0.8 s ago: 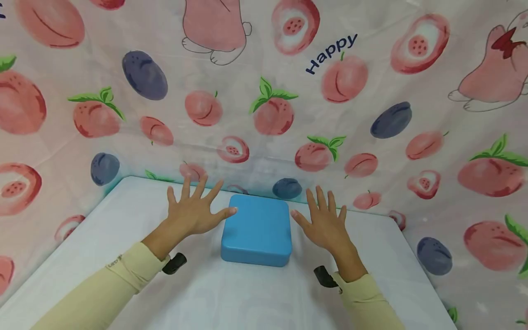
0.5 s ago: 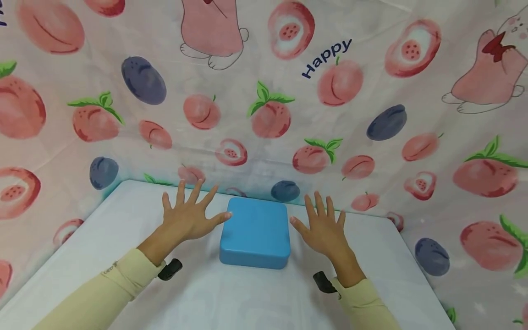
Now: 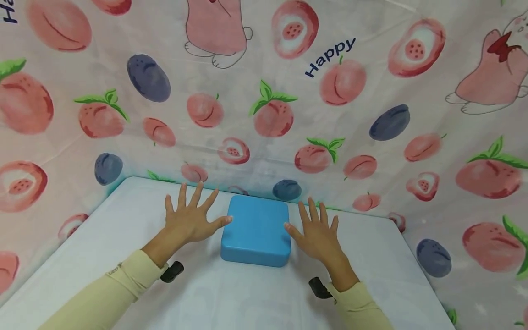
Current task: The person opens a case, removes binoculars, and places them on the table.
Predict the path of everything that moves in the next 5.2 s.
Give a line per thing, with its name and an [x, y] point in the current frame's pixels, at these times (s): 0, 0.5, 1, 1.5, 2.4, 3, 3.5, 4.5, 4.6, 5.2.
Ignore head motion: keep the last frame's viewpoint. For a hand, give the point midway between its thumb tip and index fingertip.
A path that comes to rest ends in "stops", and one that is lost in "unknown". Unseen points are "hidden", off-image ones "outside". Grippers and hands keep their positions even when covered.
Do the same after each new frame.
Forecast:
blue square case lid: [257, 225] [257, 225] [257, 225] [257, 224] [258, 226] [261, 221] [258, 220] [227, 217] [222, 216] [211, 214]

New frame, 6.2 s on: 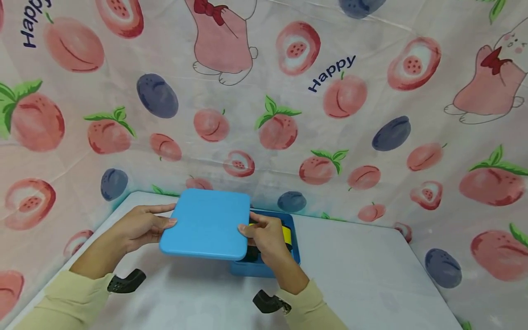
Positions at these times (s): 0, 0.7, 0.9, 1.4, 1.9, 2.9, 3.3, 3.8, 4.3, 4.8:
blue square case lid: [207, 223] [199, 222] [196, 221] [189, 221] [184, 218] [177, 220] [178, 222] [177, 225] [173, 227] [171, 230]
left hand: [180, 212] [171, 211] [168, 210] [161, 209] [156, 208] [148, 210] [150, 212] [150, 216] [148, 218] [148, 220]
right hand: [244, 218] [237, 217] [234, 217] [229, 216] [224, 213] [215, 216] [215, 218] [214, 221] [211, 223] [209, 226]

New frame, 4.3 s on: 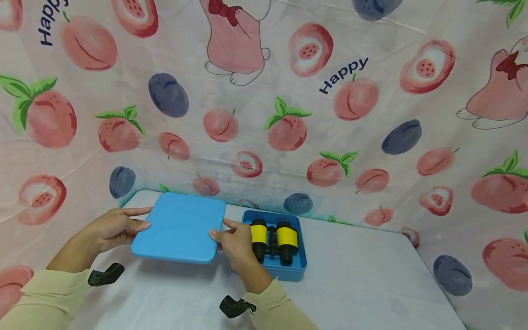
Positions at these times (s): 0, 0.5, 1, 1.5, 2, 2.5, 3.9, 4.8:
blue square case lid: [181, 226] [178, 230] [175, 233] [172, 236] [171, 238] [172, 241] [175, 242] [176, 244]
left hand: [155, 217] [155, 219] [150, 223] [147, 225] [145, 226] [146, 229] [150, 231] [192, 226]
right hand: [218, 223] [216, 226] [212, 230] [210, 232] [208, 234] [209, 237] [210, 240] [238, 220]

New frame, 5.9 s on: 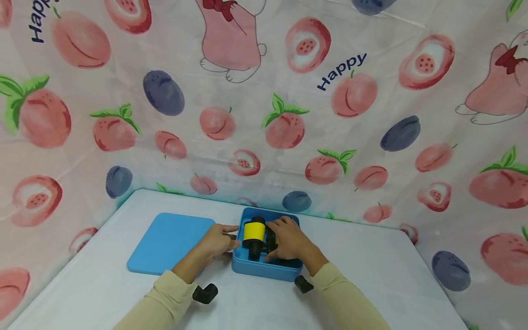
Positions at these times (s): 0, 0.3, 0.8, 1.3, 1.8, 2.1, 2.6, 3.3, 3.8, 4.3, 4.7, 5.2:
yellow and black binoculars: [270, 238] [268, 238] [271, 234] [277, 231] [288, 230] [292, 230] [300, 231] [314, 231] [322, 231] [331, 232] [337, 234] [344, 236]
right hand: [265, 240] [264, 239] [266, 235] [272, 231] [282, 230] [287, 230] [296, 231] [310, 231] [319, 231] [327, 232] [333, 234] [340, 236]

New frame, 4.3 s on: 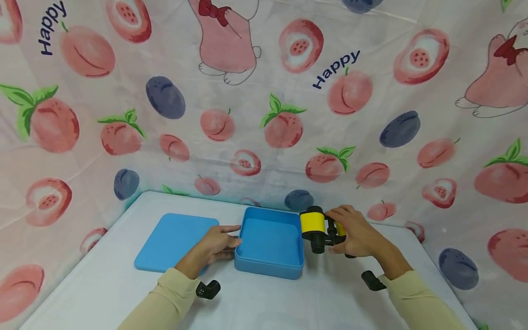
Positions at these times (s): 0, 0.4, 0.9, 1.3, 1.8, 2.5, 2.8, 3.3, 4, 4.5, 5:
yellow and black binoculars: [332, 230] [338, 232] [345, 233] [351, 233] [352, 234] [352, 236] [351, 238] [351, 240] [351, 241] [348, 243] [346, 244]
right hand: [327, 230] [333, 232] [341, 234] [347, 234] [348, 235] [348, 237] [348, 238] [348, 240] [349, 242] [346, 243] [343, 243]

